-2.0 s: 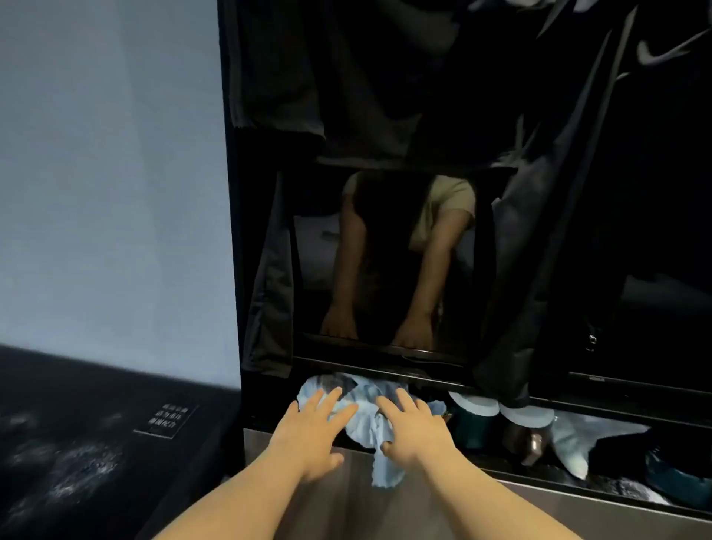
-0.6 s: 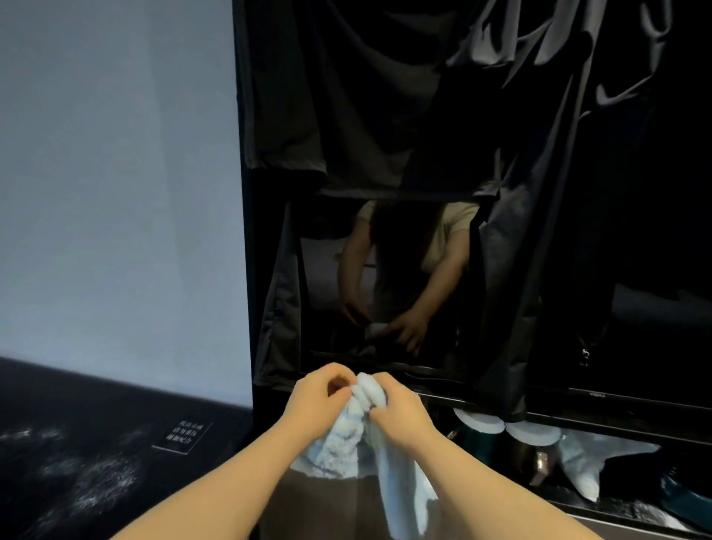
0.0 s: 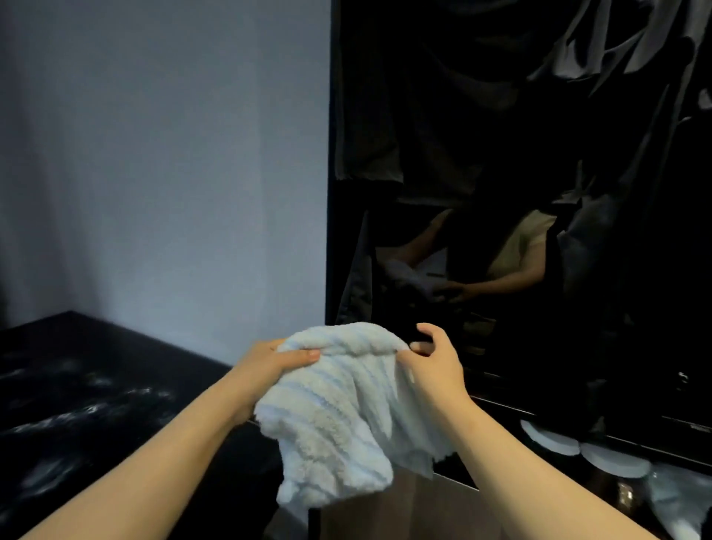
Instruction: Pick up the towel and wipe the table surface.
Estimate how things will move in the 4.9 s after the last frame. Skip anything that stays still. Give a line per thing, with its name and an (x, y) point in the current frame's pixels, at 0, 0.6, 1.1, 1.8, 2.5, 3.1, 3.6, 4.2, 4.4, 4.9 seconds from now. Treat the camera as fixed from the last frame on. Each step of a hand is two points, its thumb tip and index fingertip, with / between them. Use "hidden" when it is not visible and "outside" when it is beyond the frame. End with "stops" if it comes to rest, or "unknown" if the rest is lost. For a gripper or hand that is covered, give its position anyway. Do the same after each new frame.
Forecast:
light blue striped towel: (347, 406) (205, 441) (218, 490) (274, 438) (291, 441) (291, 429) (290, 421) (276, 434) (286, 431) (290, 419)
left hand: (322, 354)/(326, 348) (190, 382)/(191, 373) (131, 484)/(141, 446) (182, 476)/(170, 433) (180, 490)/(161, 443) stops
right hand: (399, 346)/(413, 321) (195, 407)/(233, 350) (215, 464)/(220, 430) (268, 423)/(284, 387) (274, 435)/(282, 414) (270, 399)/(281, 386) (265, 393)/(277, 382) (244, 427)/(252, 419) (261, 417)/(270, 404) (267, 389)/(277, 380)

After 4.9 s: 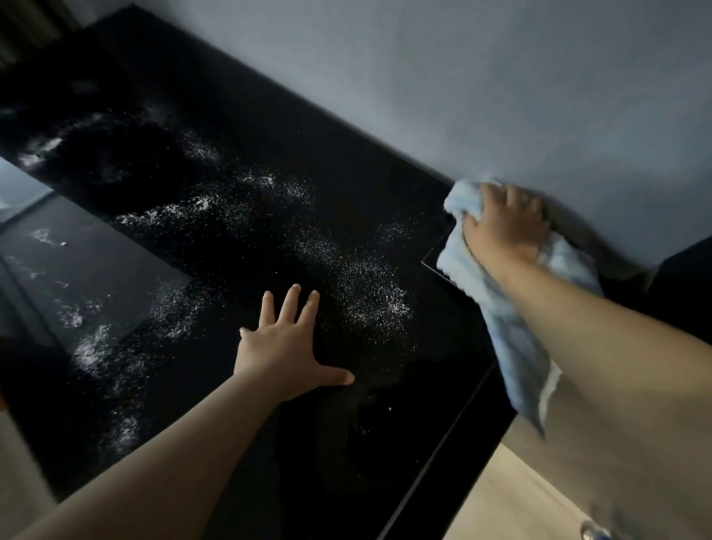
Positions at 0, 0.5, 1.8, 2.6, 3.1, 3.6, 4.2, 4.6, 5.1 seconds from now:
light blue striped towel: (506, 276) (499, 260) (474, 280) (515, 321) (529, 326) (502, 375) (429, 485) (459, 456) (422, 493)
left hand: (354, 379)/(314, 287) (354, 381)/(316, 286) (353, 381)/(318, 283) (353, 376)/(317, 293) (346, 387)/(317, 317) (336, 437)/(313, 363) (284, 459)/(301, 403) (266, 477)/(289, 419) (268, 482)/(286, 427)
right hand: (468, 216)/(486, 198) (462, 203)/(482, 169) (438, 219)/(441, 183) (495, 286)/(486, 246) (525, 287)/(534, 244) (491, 335)/(504, 286) (374, 486)/(374, 420) (414, 447)/(417, 389) (370, 493)/(360, 431)

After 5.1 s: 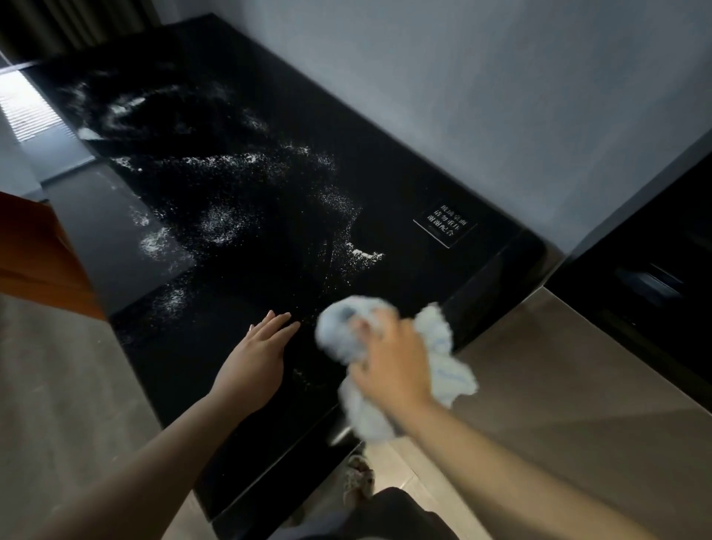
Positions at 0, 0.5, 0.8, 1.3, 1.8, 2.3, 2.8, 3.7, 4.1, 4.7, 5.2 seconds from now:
light blue striped towel: (389, 362) (390, 354) (444, 314) (359, 378) (266, 450) (205, 465) (149, 402) (174, 399) (211, 416) (282, 371) (255, 343)
left hand: (278, 343)/(296, 311) (282, 337)/(297, 310) (285, 323)/(290, 291) (243, 337)/(268, 312) (203, 357)/(237, 333) (181, 348)/(218, 327) (135, 300)/(163, 273) (124, 292)/(161, 282) (153, 280)/(188, 265) (249, 251)/(277, 234) (262, 242)/(291, 225)
right hand: (352, 356)/(351, 316) (352, 355)/(343, 307) (426, 288)/(441, 250) (331, 356)/(349, 318) (229, 402)/(261, 355) (177, 423)/(210, 372) (157, 364)/(204, 331) (198, 363)/(243, 348) (245, 377)/(292, 374) (300, 315)/(346, 292) (260, 290)/(291, 255)

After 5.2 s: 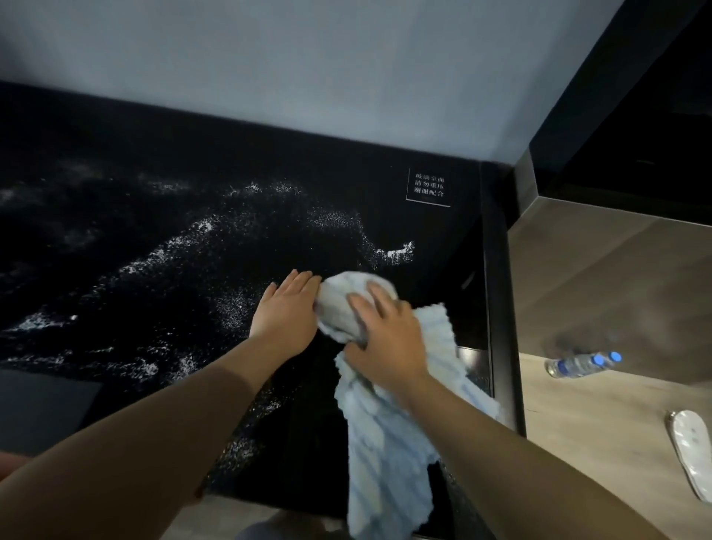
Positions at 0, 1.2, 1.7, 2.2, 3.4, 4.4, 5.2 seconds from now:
light blue striped towel: (389, 390) (430, 306) (388, 312) (386, 303) (387, 264) (370, 299) (404, 318)
left hand: (306, 300)/(316, 267) (309, 262)/(315, 245) (307, 258)/(320, 233) (303, 225)/(301, 203) (292, 222)/(303, 204) (291, 227)/(302, 206) (288, 264)/(291, 251)
right hand: (350, 344)/(352, 293) (418, 265)/(447, 226) (376, 274)/(376, 228) (371, 253)/(364, 218) (361, 229)/(341, 213) (345, 258)/(333, 231) (396, 274)/(407, 241)

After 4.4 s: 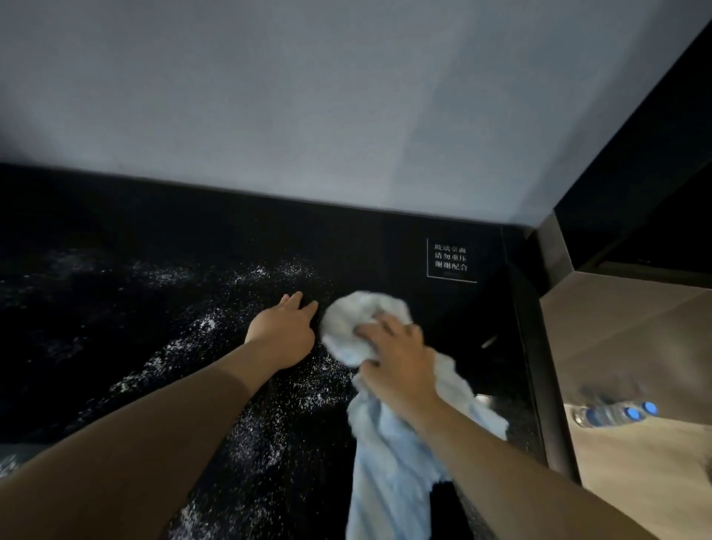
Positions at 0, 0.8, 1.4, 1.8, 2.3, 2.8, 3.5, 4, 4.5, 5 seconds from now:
light blue striped towel: (400, 410) (440, 429) (397, 429) (433, 354) (421, 381) (404, 423) (433, 426) (434, 453) (428, 497) outside
left hand: (304, 320)/(314, 291) (303, 364)/(304, 343) (301, 361)/(316, 333) (304, 344)/(304, 323) (300, 335)/(313, 307) (300, 342)/(311, 309) (289, 391)/(305, 350) (273, 428)/(282, 376) (260, 459)/(269, 403) (221, 485)/(239, 425)
right hand: (367, 358)/(352, 325) (427, 374)/(436, 332) (369, 375)/(361, 331) (418, 304)/(421, 263) (406, 321)/(401, 286) (377, 378)/(369, 333) (433, 376)/(446, 327) (431, 407)/(444, 353) (419, 441)/(427, 380) (342, 484)/(350, 416)

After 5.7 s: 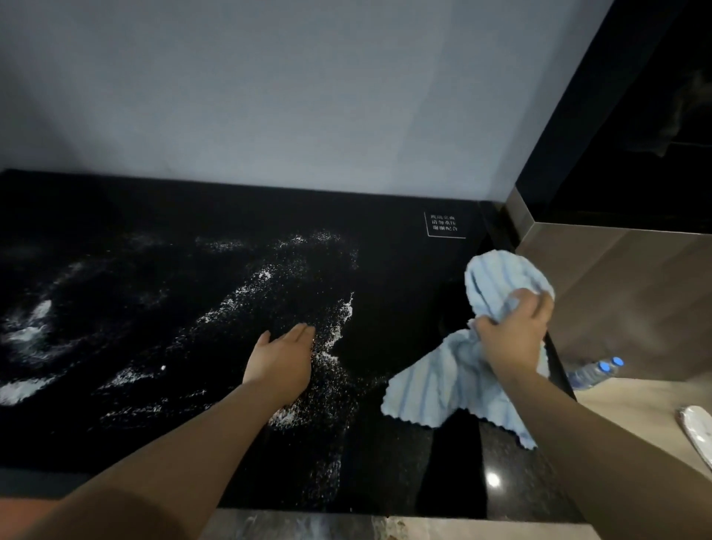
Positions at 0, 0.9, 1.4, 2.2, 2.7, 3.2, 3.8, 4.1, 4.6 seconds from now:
light blue striped towel: (487, 354) (475, 345) (462, 410) (354, 477) (396, 502) (381, 490) (309, 471) (420, 430) (401, 371)
left hand: (305, 349)/(311, 315) (305, 334)/(303, 305) (284, 369)/(289, 334) (244, 438)/(251, 389) (213, 477)/(221, 424) (201, 436)/(209, 387) (221, 411)/(235, 376) (237, 374)/(243, 340) (265, 336)/(259, 302)
right hand: (480, 321)/(512, 297) (461, 311)/(471, 278) (454, 365)/(472, 328) (326, 452)/(339, 397) (359, 495)/(383, 438) (356, 470)/(388, 424) (289, 447)/(306, 393) (413, 375)/(446, 350) (399, 323)/(409, 297)

